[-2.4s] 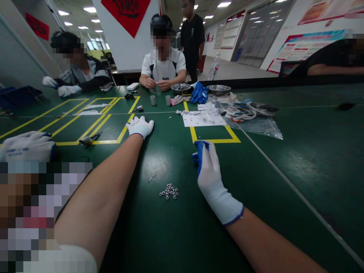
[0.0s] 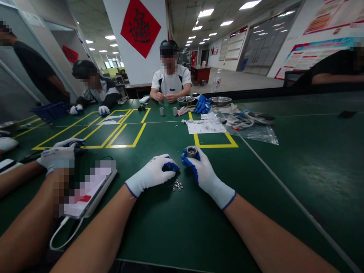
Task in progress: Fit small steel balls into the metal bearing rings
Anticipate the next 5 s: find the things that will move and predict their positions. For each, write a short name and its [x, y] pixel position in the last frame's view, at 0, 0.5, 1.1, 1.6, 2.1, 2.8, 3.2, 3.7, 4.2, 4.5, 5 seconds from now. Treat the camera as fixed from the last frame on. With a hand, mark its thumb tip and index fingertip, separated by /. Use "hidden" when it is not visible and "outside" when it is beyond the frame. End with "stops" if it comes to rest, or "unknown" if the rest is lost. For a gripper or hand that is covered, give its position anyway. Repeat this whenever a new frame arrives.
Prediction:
metal bearing ring: [192, 152] [191, 152] [188, 156] [186, 159] [184, 163] [182, 170] [182, 169] [184, 169] [185, 170] [186, 168] [187, 167]
left hand: [174, 172]/[178, 171] [174, 182]/[180, 182] [175, 185]/[180, 183] [176, 175]/[177, 171] [179, 163]/[178, 161] [181, 173]/[181, 176] [182, 171]/[181, 172] [184, 172]/[183, 176] [185, 172]/[183, 175] [187, 170]/[183, 171] [187, 168]/[185, 173]
right hand: [185, 158]/[185, 153] [185, 163]/[185, 156] [184, 164]/[182, 160] [183, 168]/[182, 165] [182, 170]/[181, 167] [176, 175]/[178, 174] [177, 174]/[179, 173] [177, 174]/[179, 174] [179, 174]/[181, 173] [180, 171]/[182, 170] [181, 170]/[183, 169]

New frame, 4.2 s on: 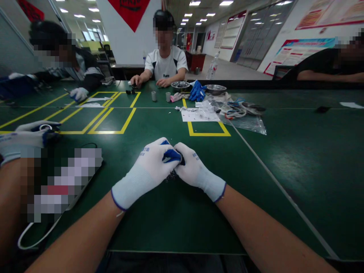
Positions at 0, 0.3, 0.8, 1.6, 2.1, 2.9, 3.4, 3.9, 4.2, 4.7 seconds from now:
metal bearing ring: [179, 158] [179, 156] [180, 155] [179, 154] [178, 153] [179, 152] [183, 148] [182, 150] stops
left hand: [179, 160]/[176, 163] [181, 158]/[177, 158] [181, 156]/[179, 161] [180, 155]/[176, 157] [179, 153]/[176, 154] [172, 146]/[170, 143] [178, 157]/[183, 150] [177, 154]/[179, 153] [174, 151]/[177, 145] [179, 153]/[177, 155]
right hand: [171, 162]/[174, 161] [173, 159]/[175, 158] [174, 158]/[176, 157] [173, 157]/[175, 155] [175, 156]/[174, 151] [175, 154]/[175, 151] [177, 151]/[177, 149] [172, 153]/[176, 153] [175, 153]/[176, 152] [170, 156]/[174, 156]

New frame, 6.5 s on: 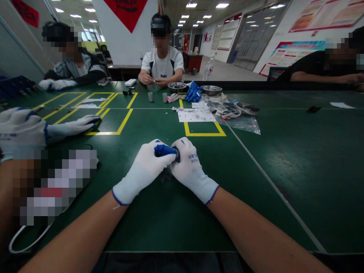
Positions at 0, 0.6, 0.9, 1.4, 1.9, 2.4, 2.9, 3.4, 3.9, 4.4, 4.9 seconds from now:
left hand: [176, 155]/[172, 156] [175, 154]/[180, 152] [175, 155]/[181, 148] [178, 156]/[180, 154] [171, 152]/[173, 150] [171, 148]/[174, 146] [172, 147]/[173, 144] [173, 150]/[173, 147] [173, 153]/[172, 152] [175, 159]/[172, 162] [175, 160]/[174, 165]

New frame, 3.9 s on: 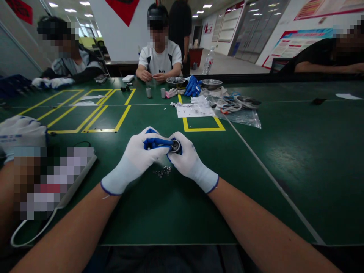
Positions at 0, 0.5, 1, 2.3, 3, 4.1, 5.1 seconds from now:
metal bearing ring: [175, 146] [171, 153] [171, 154] [171, 151] [172, 157] [177, 148] [178, 144]
left hand: [169, 149]/[169, 148] [172, 155]/[169, 158] [172, 156]/[171, 161] [134, 131]/[120, 127] [119, 121]/[101, 119] [131, 127]/[114, 125] [154, 139]/[148, 134]
right hand: [167, 150]/[170, 150] [162, 156]/[166, 156] [163, 158]/[166, 156] [167, 154]/[167, 153] [167, 157]/[167, 158] [170, 150]/[172, 150] [172, 147]/[173, 147]

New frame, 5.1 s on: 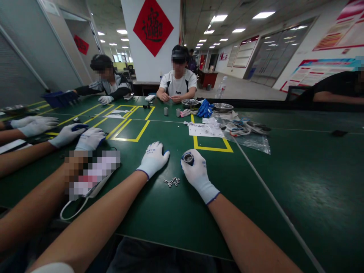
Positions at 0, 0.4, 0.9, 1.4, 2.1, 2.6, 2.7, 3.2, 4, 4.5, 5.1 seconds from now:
metal bearing ring: [188, 158] [188, 158] [187, 159] [187, 160] [186, 160] [185, 162] [184, 161] [181, 164] [178, 169] stops
left hand: [167, 151]/[162, 145] [170, 164]/[176, 164] [166, 152]/[175, 157] [165, 149]/[177, 158] [165, 174]/[165, 171] [164, 173]/[165, 169] [164, 172]/[165, 170] [172, 167]/[173, 161] [179, 170]/[177, 174] [178, 170]/[176, 177] [175, 168]/[172, 163]
right hand: [183, 160]/[184, 160] [183, 159]/[184, 160] [182, 160]/[183, 161] [182, 161]/[182, 162] [180, 163]/[179, 161] [179, 165]/[178, 163] [179, 165]/[177, 162] [177, 168]/[176, 165] [171, 171]/[173, 170] stops

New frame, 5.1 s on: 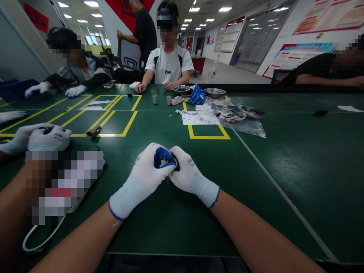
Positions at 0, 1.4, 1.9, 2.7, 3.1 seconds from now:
metal bearing ring: [173, 163] [182, 150] [181, 153] [175, 160] [174, 164]
left hand: [172, 164]/[168, 158] [164, 171]/[166, 169] [162, 165]/[165, 163] [175, 164]/[175, 166] [173, 165]/[166, 161]
right hand: [167, 167]/[167, 163] [176, 153]/[178, 150] [175, 156]/[174, 152] [167, 166]/[168, 162] [170, 167]/[168, 161]

